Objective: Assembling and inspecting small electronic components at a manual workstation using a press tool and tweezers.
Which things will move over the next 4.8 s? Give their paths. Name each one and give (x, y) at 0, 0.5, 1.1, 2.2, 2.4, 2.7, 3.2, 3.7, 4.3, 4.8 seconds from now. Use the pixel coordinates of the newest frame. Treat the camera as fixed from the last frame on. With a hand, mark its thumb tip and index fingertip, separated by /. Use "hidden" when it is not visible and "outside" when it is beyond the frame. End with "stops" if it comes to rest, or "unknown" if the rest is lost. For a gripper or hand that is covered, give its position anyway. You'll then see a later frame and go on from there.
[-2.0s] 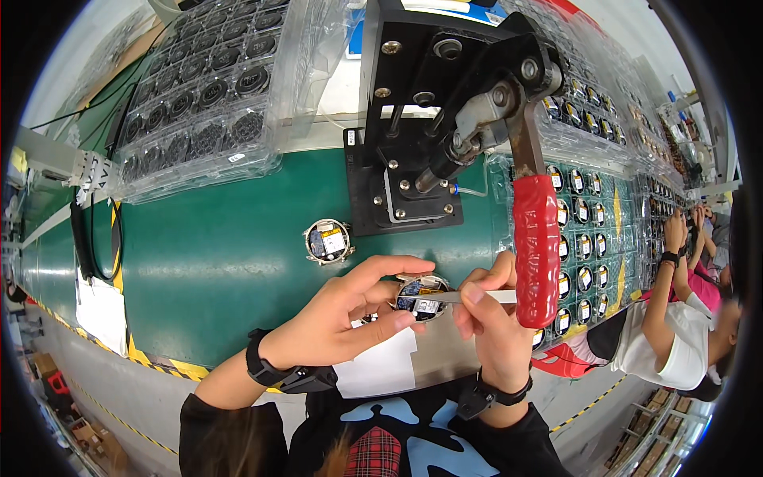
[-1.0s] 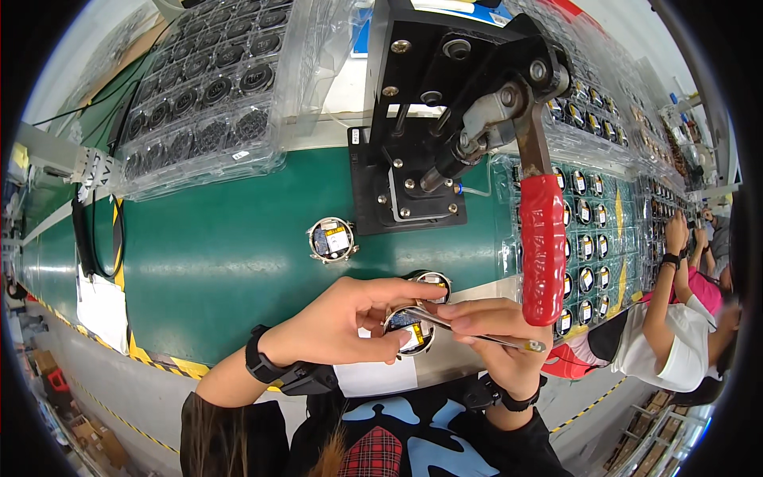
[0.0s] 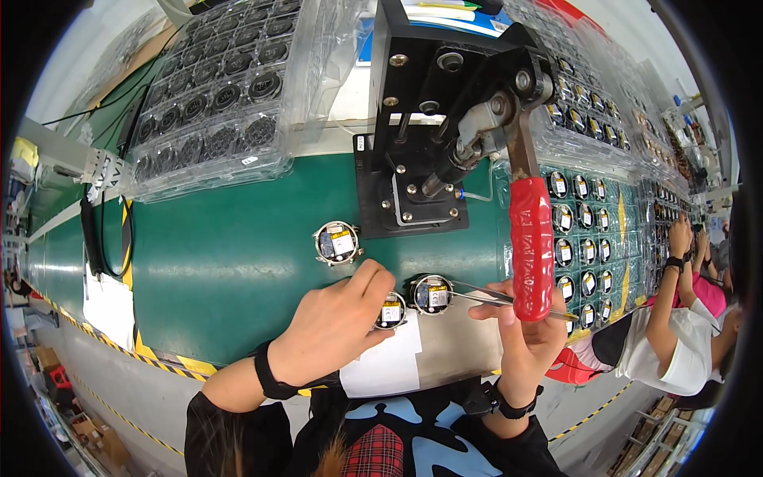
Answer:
metal tweezers: (501, 302) (490, 314) (462, 309) (477, 295) (480, 292) (499, 307) (512, 305) (488, 298) (496, 301) (495, 300)
round watch case with battery: (337, 242) (338, 241) (417, 282) (429, 303) (430, 303) (404, 308) (392, 313) (387, 309) (387, 309) hidden
round watch case with battery: hidden hidden (339, 242) (339, 242) (339, 242) (339, 242) (339, 242) (339, 243) (320, 222) (386, 310)
left hand: (387, 333)/(386, 287) (330, 261)/(323, 217) (410, 316)/(419, 242) (418, 330)/(439, 270) (417, 323)/(439, 273) (390, 306)/(418, 274) (390, 332)/(400, 282) (341, 265)/(333, 218) (330, 243)/(313, 200) (382, 329)/(386, 277)
right hand: (502, 308)/(516, 284) (470, 320)/(490, 300) (458, 314)/(476, 308) (472, 282)/(491, 286) (476, 281)/(491, 284) (516, 292)/(523, 296) (545, 297)/(546, 303) (497, 304)/(506, 283) (496, 306)/(505, 286) (496, 308)/(504, 290)

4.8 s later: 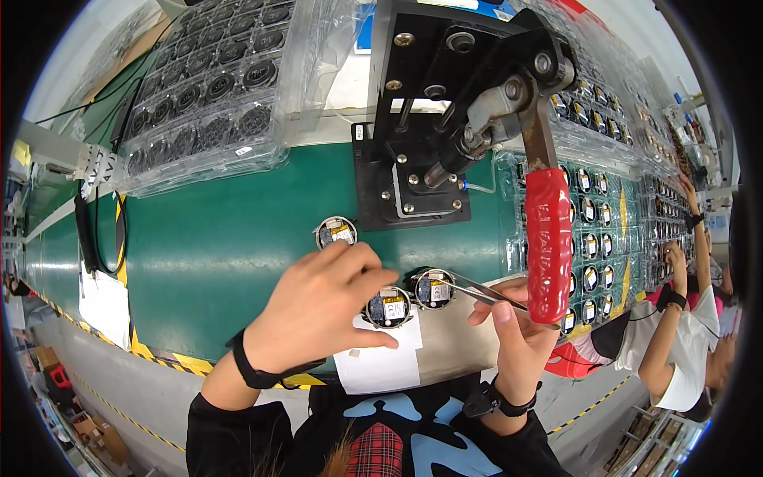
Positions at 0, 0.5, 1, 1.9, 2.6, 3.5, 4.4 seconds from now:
metal tweezers: (498, 297) (462, 320) (463, 310) (481, 307) (481, 310) (466, 310) (503, 311)
round watch case with battery: (336, 234) (357, 238) (405, 263) (416, 267) (420, 270) (425, 284) (383, 251)
left hand: (382, 325)/(386, 272) (361, 270)/(350, 217) (401, 307)/(407, 229) (401, 299)/(415, 232) (404, 299)/(420, 234) (403, 303)/(425, 249) (368, 239)/(385, 214)
right hand: (499, 305)/(507, 287) (458, 325)/(480, 317) (464, 308)/(484, 312) (485, 301)/(496, 302) (482, 304)/(495, 305) (469, 302)/(486, 305) (512, 308)/(517, 304)

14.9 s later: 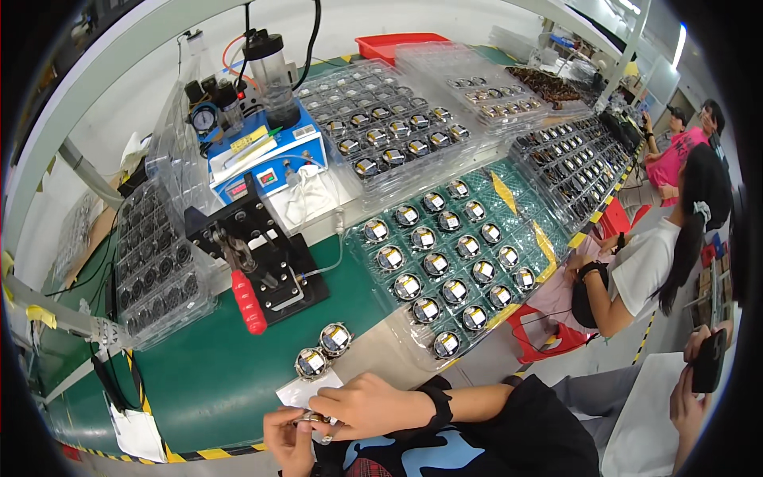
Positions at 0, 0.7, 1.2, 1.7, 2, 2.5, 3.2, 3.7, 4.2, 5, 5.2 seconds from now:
metal tweezers: (327, 434) (543, 248) (556, 255) (522, 230) (362, 320) (275, 341) (171, 154) (172, 159) (258, 363) (390, 129) (404, 109)
red-handled press lever: (248, 303) (248, 303) (248, 303) (248, 303) (248, 303) (251, 299) (190, 164) (191, 171) (237, 296) (246, 298) (246, 298)
round watch case with battery: (311, 363) (311, 363) (311, 363) (317, 362) (317, 362) (263, 338) (279, 297) (261, 304) (242, 312) (334, 291) (402, 165)
round watch case with battery: (315, 420) (542, 254) (539, 258) (536, 263) stops
left hand: (300, 421)/(290, 412) (233, 396)/(224, 379) (263, 387)/(250, 368) (328, 385)/(305, 346) (326, 380)/(303, 349) (274, 355)/(252, 331) (295, 310)/(275, 287) (304, 293)/(279, 279) (256, 317)/(240, 295) (306, 344)/(282, 320) (264, 321)/(251, 309)
right hand: (321, 427)/(321, 406) (545, 258)/(550, 255) (549, 261)/(558, 261) (523, 242)/(528, 238) (345, 296)/(345, 270) (241, 316)/(255, 299) (151, 157)/(189, 158) (152, 156)/(187, 163) (213, 312)/(223, 298) (343, 287)/(345, 272) (405, 165)/(411, 157)

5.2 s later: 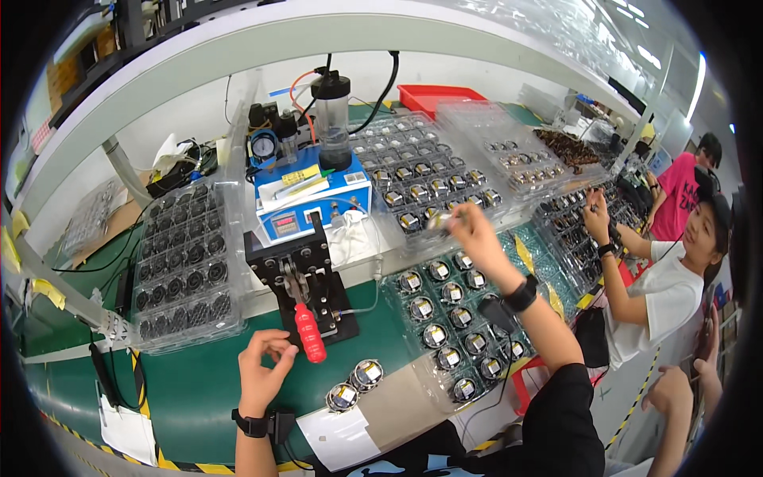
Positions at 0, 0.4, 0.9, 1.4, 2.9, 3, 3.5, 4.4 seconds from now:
metal tweezers: (449, 169) (462, 143) (459, 209) (426, 400) (431, 418) (432, 417) (459, 406) (445, 403)
round watch case with battery: (342, 396) (342, 396) (342, 396) (342, 396) (327, 394) (327, 394) (329, 390) (300, 354)
round watch case with battery: (441, 222) (453, 157) hidden hidden hidden hidden hidden hidden
left hand: (296, 351)/(284, 338) (285, 347)/(281, 343) (341, 408)/(334, 378) (342, 408)/(338, 379) (331, 410)/(336, 380) (329, 410)/(335, 380) (332, 410)/(335, 380) (314, 376)/(303, 337)
right hand: (446, 224)/(451, 216) (455, 155)/(463, 154) (422, 170)/(431, 167) (393, 353)/(413, 344) outside outside outside outside

